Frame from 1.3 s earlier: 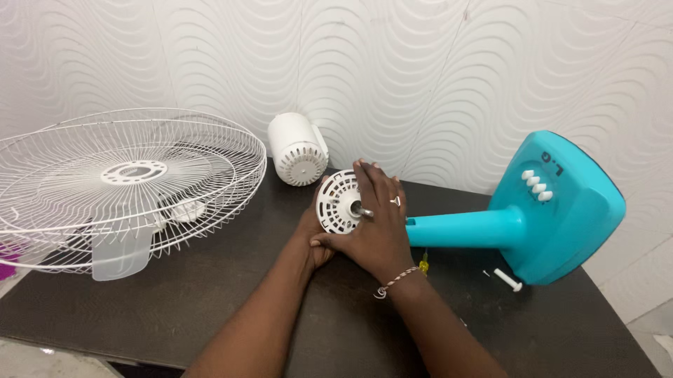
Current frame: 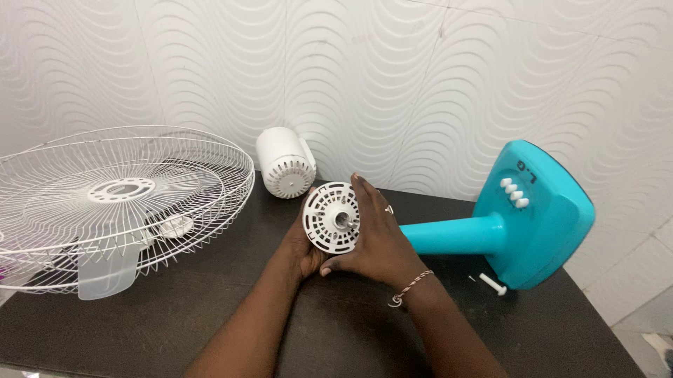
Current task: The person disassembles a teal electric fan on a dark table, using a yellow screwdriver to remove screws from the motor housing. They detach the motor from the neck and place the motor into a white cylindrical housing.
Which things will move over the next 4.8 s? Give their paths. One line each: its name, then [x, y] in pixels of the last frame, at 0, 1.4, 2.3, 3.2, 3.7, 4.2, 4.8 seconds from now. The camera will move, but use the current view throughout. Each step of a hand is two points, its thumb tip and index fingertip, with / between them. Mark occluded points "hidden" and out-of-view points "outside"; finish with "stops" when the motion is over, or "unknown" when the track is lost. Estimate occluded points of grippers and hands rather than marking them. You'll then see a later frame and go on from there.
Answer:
right hand: [320, 275]/[355, 176] [322, 247]/[351, 175] [322, 249]/[351, 179] [333, 259]/[363, 180] [335, 259]/[363, 180] [412, 251]/[409, 237] [458, 314]/[452, 312]

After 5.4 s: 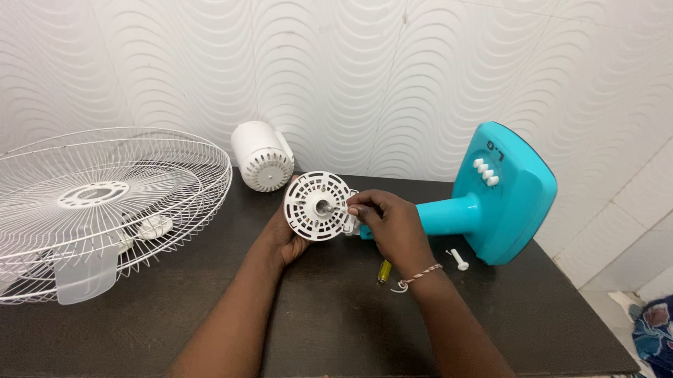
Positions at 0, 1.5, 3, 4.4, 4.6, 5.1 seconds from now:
yellow screwdriver: [385, 270] hidden [363, 221] [342, 214] [343, 204] [351, 209]
right hand: [354, 209]/[352, 202] [337, 213]/[344, 207] [373, 232]/[374, 215] [336, 218]/[343, 186] [335, 210]/[345, 188] [344, 209]/[354, 180]

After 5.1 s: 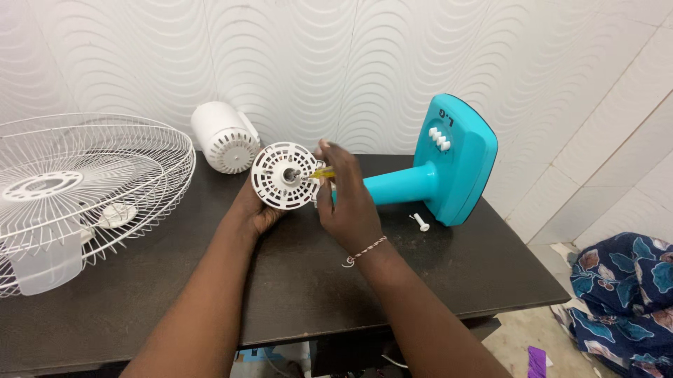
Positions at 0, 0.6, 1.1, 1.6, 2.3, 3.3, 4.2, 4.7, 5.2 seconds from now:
right hand: [314, 174]/[322, 144] [305, 180]/[308, 154] [312, 174]/[320, 154] [318, 184]/[323, 165] [318, 171]/[326, 150] [307, 180]/[311, 144] [299, 179]/[310, 164] [320, 186]/[326, 175] [312, 181]/[320, 177]

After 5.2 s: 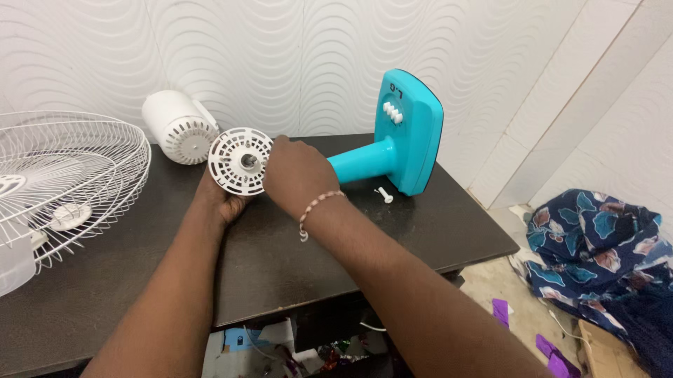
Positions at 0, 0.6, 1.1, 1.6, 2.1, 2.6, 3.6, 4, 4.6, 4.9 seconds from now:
yellow screwdriver: hidden hidden [271, 163] [321, 215] stops
small metal screw: [376, 191] [376, 191] [376, 191] [376, 191] hidden hidden [267, 145] [228, 132] [225, 153] [225, 154]
right hand: [276, 168]/[284, 163] [280, 168]/[283, 168] [277, 175]/[283, 179] [327, 221]/[330, 211] [375, 189]/[369, 185] [379, 193]/[375, 193] [274, 156]/[278, 147] [238, 138]/[235, 134] [236, 162]/[237, 156] [237, 164]/[236, 159]

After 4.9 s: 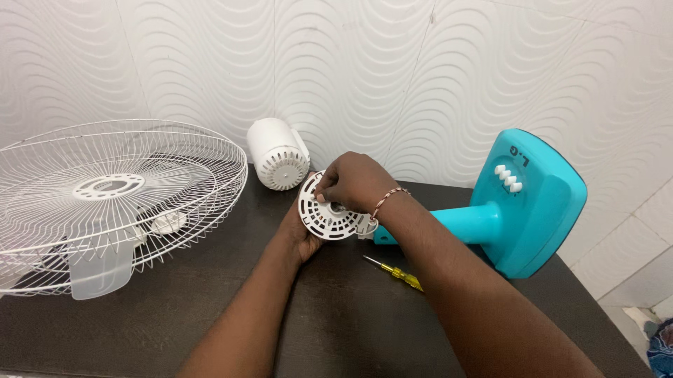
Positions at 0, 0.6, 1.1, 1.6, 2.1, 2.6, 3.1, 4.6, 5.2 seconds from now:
fan motor with white slotted front plate: [329, 208] [329, 208] [328, 208] [334, 202] [336, 195] [336, 188] [336, 184] [338, 191] [339, 192]
left hand: [312, 180]/[333, 183] [309, 179]/[334, 182] [308, 176]/[333, 181] [299, 170]/[332, 179] [308, 174]/[334, 180] [305, 165]/[332, 180] [298, 162]/[330, 174] [306, 176]/[323, 204] [343, 219]/[308, 167]
right hand: [322, 202]/[322, 196] [323, 200]/[325, 199] [322, 199]/[329, 194] [327, 191]/[333, 187] [325, 183]/[336, 178] [326, 173]/[330, 170] [318, 207]/[324, 177] [323, 214]/[333, 175] [327, 217]/[336, 177]

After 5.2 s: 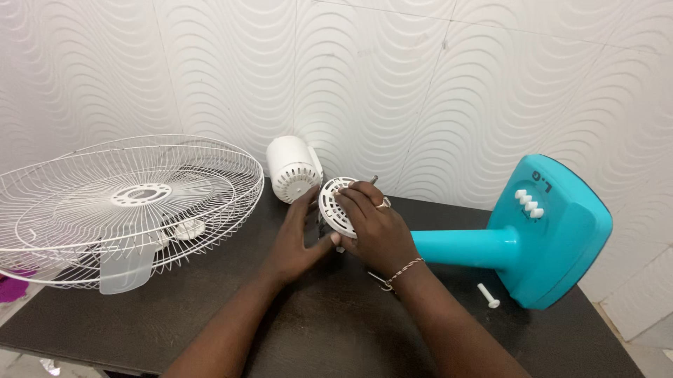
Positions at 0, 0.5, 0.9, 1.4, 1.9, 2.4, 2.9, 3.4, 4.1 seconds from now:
yellow screwdriver: [383, 281] [383, 281] [383, 281] [383, 281] [385, 288] [398, 289] [402, 275] [401, 176] [358, 167]
left hand: [344, 236]/[316, 184] [352, 244]/[320, 178] [348, 244]/[331, 198] [352, 245]/[330, 199] [354, 243]/[332, 192] stops
right hand: [331, 233]/[340, 195] [334, 235]/[336, 197] [342, 207]/[344, 198] [345, 205]/[342, 195] [395, 278]/[405, 269] [398, 295]/[406, 281] [403, 280]/[406, 264] [421, 195]/[425, 180] [358, 158]/[368, 150]

